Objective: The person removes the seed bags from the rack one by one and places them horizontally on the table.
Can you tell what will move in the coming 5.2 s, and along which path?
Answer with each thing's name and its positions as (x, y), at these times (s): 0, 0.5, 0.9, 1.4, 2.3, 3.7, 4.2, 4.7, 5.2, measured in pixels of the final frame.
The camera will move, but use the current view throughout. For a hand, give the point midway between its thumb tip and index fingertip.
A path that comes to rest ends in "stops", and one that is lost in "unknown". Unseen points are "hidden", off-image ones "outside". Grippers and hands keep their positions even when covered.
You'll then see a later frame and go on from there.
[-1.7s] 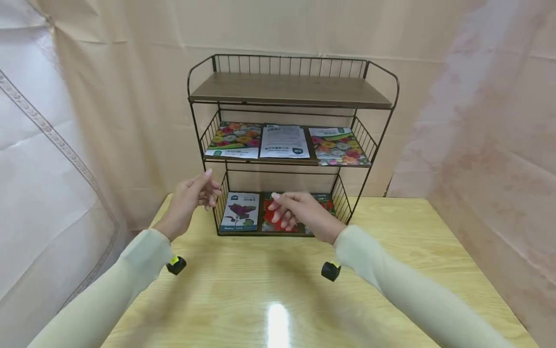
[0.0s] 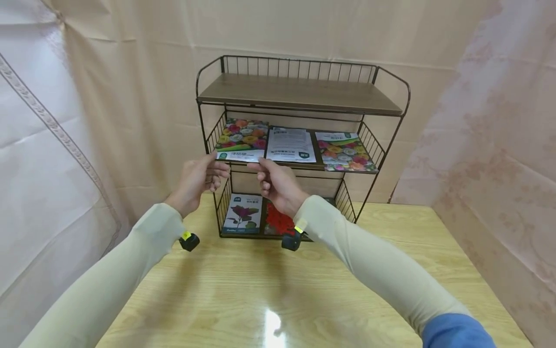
multicolored flower seed packet: (242, 140) (241, 147) (240, 149) (240, 152) (236, 174) (230, 207) (228, 217) (221, 230) (216, 237)
left hand: (224, 160) (224, 170) (224, 173) (222, 180) (213, 212) (203, 251) (200, 259) (194, 270) (190, 278)
right hand: (254, 162) (254, 168) (257, 175) (259, 179) (259, 211) (251, 251) (248, 261) (240, 273) (235, 280)

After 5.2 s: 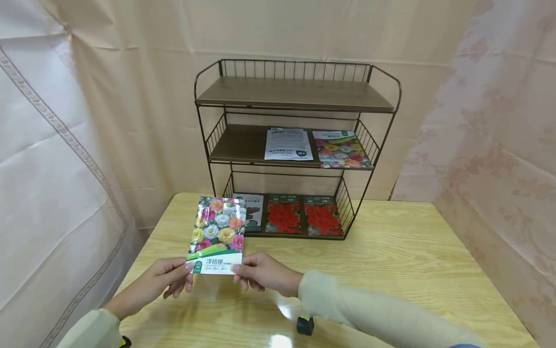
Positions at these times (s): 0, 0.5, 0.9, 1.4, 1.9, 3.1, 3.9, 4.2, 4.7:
multicolored flower seed packet: (217, 234) (214, 242) (210, 245) (204, 252) (197, 256) (180, 274) (177, 278) (174, 284) (169, 287)
left hand: (192, 273) (189, 279) (185, 282) (177, 288) (168, 291) (151, 307) (146, 312) (141, 317) unknown
right hand: (235, 275) (231, 281) (227, 283) (217, 290) (208, 295) (191, 312) (188, 318) (183, 322) (176, 323)

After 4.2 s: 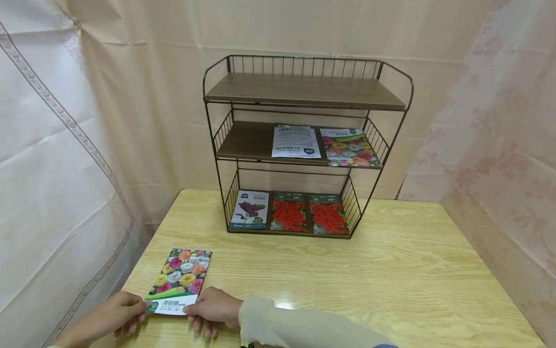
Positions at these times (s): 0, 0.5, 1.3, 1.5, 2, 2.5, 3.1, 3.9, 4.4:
multicolored flower seed packet: (180, 280) (174, 284) (174, 285) (174, 286) (174, 287) (174, 289) (178, 295) stops
right hand: (189, 318) (183, 320) (181, 325) (181, 325) (182, 326) (183, 320) (195, 294) (215, 272) (221, 261)

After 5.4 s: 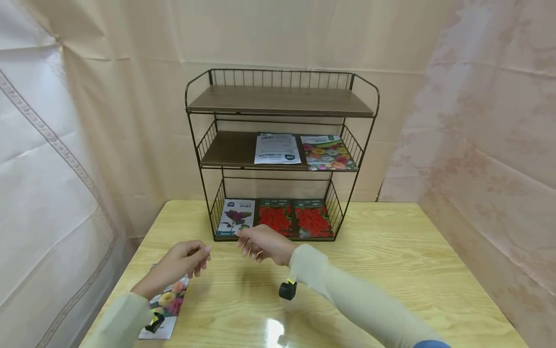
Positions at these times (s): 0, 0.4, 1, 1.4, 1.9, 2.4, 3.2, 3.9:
left hand: (211, 254) (221, 243) (231, 229) (238, 221) (248, 204) (256, 179) (261, 169) (259, 169)
right hand: (237, 241) (252, 229) (272, 210) (280, 198) (291, 183) (297, 173) (294, 166) (291, 169)

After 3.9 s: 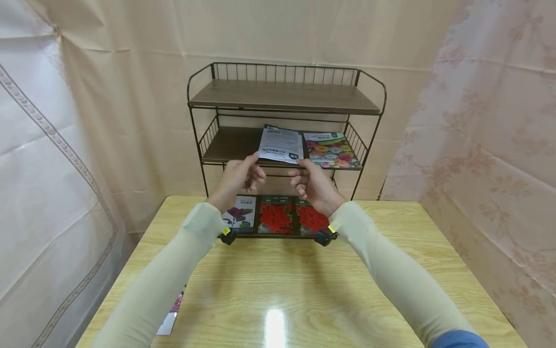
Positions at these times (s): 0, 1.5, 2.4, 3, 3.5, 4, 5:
white seed packet with printed text: (281, 144) (277, 151) (273, 149) (271, 155) (269, 162) (266, 166) (258, 179)
left hand: (262, 166) (264, 169) (259, 175) (255, 183) (253, 191) (250, 197) (241, 216)
right hand: (294, 167) (293, 173) (288, 178) (287, 187) (285, 195) (283, 201) (276, 217)

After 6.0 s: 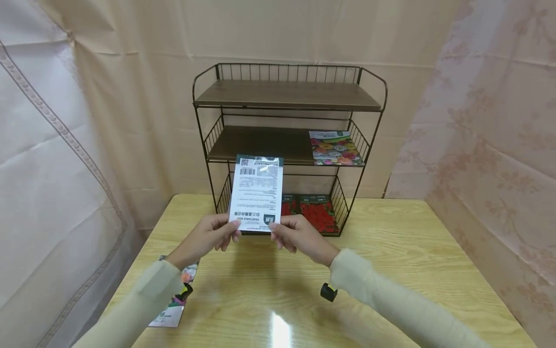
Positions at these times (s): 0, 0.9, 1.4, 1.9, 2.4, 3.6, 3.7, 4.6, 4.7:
white seed packet with printed text: (256, 192) (249, 206) (244, 217) (238, 228) (235, 239) (229, 254) (229, 256) (225, 265) (226, 266)
left hand: (239, 229) (233, 242) (229, 250) (224, 262) (219, 273) (213, 287) (213, 287) (210, 297) (210, 297)
right hand: (273, 232) (265, 245) (260, 254) (254, 264) (250, 275) (243, 288) (243, 289) (239, 298) (239, 299)

